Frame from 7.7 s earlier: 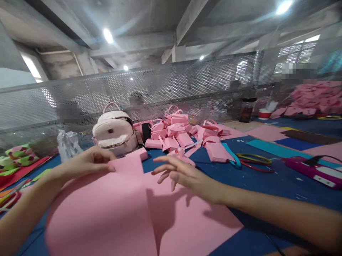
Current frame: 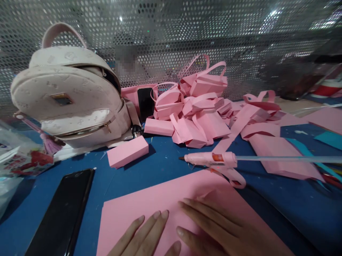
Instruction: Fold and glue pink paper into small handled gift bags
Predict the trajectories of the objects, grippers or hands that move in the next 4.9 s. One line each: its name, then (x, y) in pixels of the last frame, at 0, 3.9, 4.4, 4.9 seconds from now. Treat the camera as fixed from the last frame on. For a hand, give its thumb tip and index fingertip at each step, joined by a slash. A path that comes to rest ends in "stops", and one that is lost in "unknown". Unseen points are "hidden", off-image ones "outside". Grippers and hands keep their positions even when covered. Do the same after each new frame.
pink paper sheet: (174, 233) outside outside outside
right hand: (201, 240)/(176, 227) outside/(158, 229) outside/(179, 218) (234, 240)/(223, 205)

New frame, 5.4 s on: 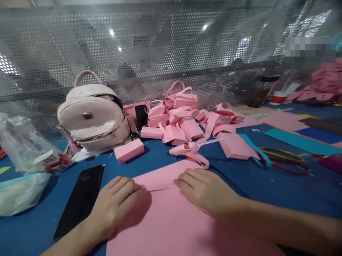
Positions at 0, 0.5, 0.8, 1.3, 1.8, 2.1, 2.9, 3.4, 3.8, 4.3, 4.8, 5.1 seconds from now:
pink paper sheet: (166, 226) (170, 223) (170, 218) (168, 208) (170, 208) (171, 208) (167, 240) outside outside outside outside outside
left hand: (138, 194)/(145, 191) (152, 190)/(157, 186) (159, 186)/(165, 184) (159, 187)/(169, 182) (162, 194)/(170, 183) (161, 194)/(170, 183) (163, 195)/(159, 194) (161, 197)/(183, 207) (161, 200)/(178, 210) (160, 197)/(178, 204) (163, 198)/(147, 222) (163, 201)/(140, 219)
right hand: (185, 182)/(177, 182) (183, 178)/(180, 184) (180, 182)/(182, 190) (182, 190)/(178, 195) (176, 191)/(179, 189) (198, 186)/(197, 195) (192, 188)/(193, 191) (170, 173)/(166, 181) (164, 181)/(157, 190) (163, 180)/(156, 190) (162, 180)/(159, 194) (155, 195)/(156, 197)

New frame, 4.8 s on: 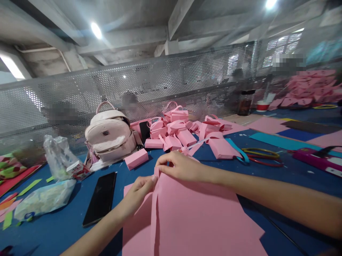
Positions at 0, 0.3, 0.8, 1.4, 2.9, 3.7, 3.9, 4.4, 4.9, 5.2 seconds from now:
pink paper sheet: (198, 217) (199, 217) (191, 215) (193, 216) (196, 214) (193, 208) (191, 207) (188, 196) (187, 191) (183, 183)
left hand: (159, 174)/(151, 194) (159, 175)/(147, 192) (157, 171)/(144, 186) (158, 174)/(152, 195) (160, 181)/(152, 192) (158, 180)/(149, 188) (157, 182)/(149, 189) (155, 179)/(148, 186) (154, 178)/(146, 185) (145, 168)/(140, 175)
right hand: (158, 166)/(157, 176) (154, 175)/(156, 177) (152, 161)/(155, 166) (152, 162)/(158, 167) (158, 155)/(163, 160) (160, 148)/(167, 152) (159, 148)/(166, 153) (162, 142)/(168, 148) (164, 138)/(170, 143) (168, 126)/(174, 133)

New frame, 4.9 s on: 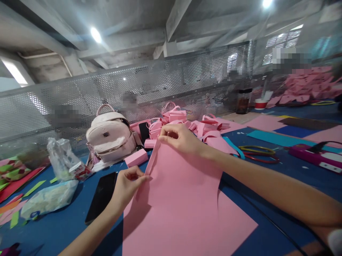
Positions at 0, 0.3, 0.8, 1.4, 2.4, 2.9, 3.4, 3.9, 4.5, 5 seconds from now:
pink paper sheet: (182, 186) (178, 178) (153, 180) (155, 183) (158, 187) (163, 192) (165, 201) (151, 204) (152, 203) (165, 204)
left hand: (151, 175)/(144, 182) (143, 166)/(138, 173) (130, 157)/(127, 161) (149, 152)/(150, 157) (97, 152)/(95, 153) (140, 168)/(144, 175) (141, 173)/(148, 181) (115, 190)/(130, 179) (116, 175)/(115, 192) (127, 172)/(136, 174)
right hand: (159, 137)/(165, 142) (162, 125)/(168, 132) (158, 135)/(159, 138) (153, 150)/(155, 153) (170, 140)/(172, 145) (169, 149)/(168, 154) (156, 162)/(157, 166) (172, 151)/(173, 155) (169, 156)/(165, 157) (176, 152)/(184, 160)

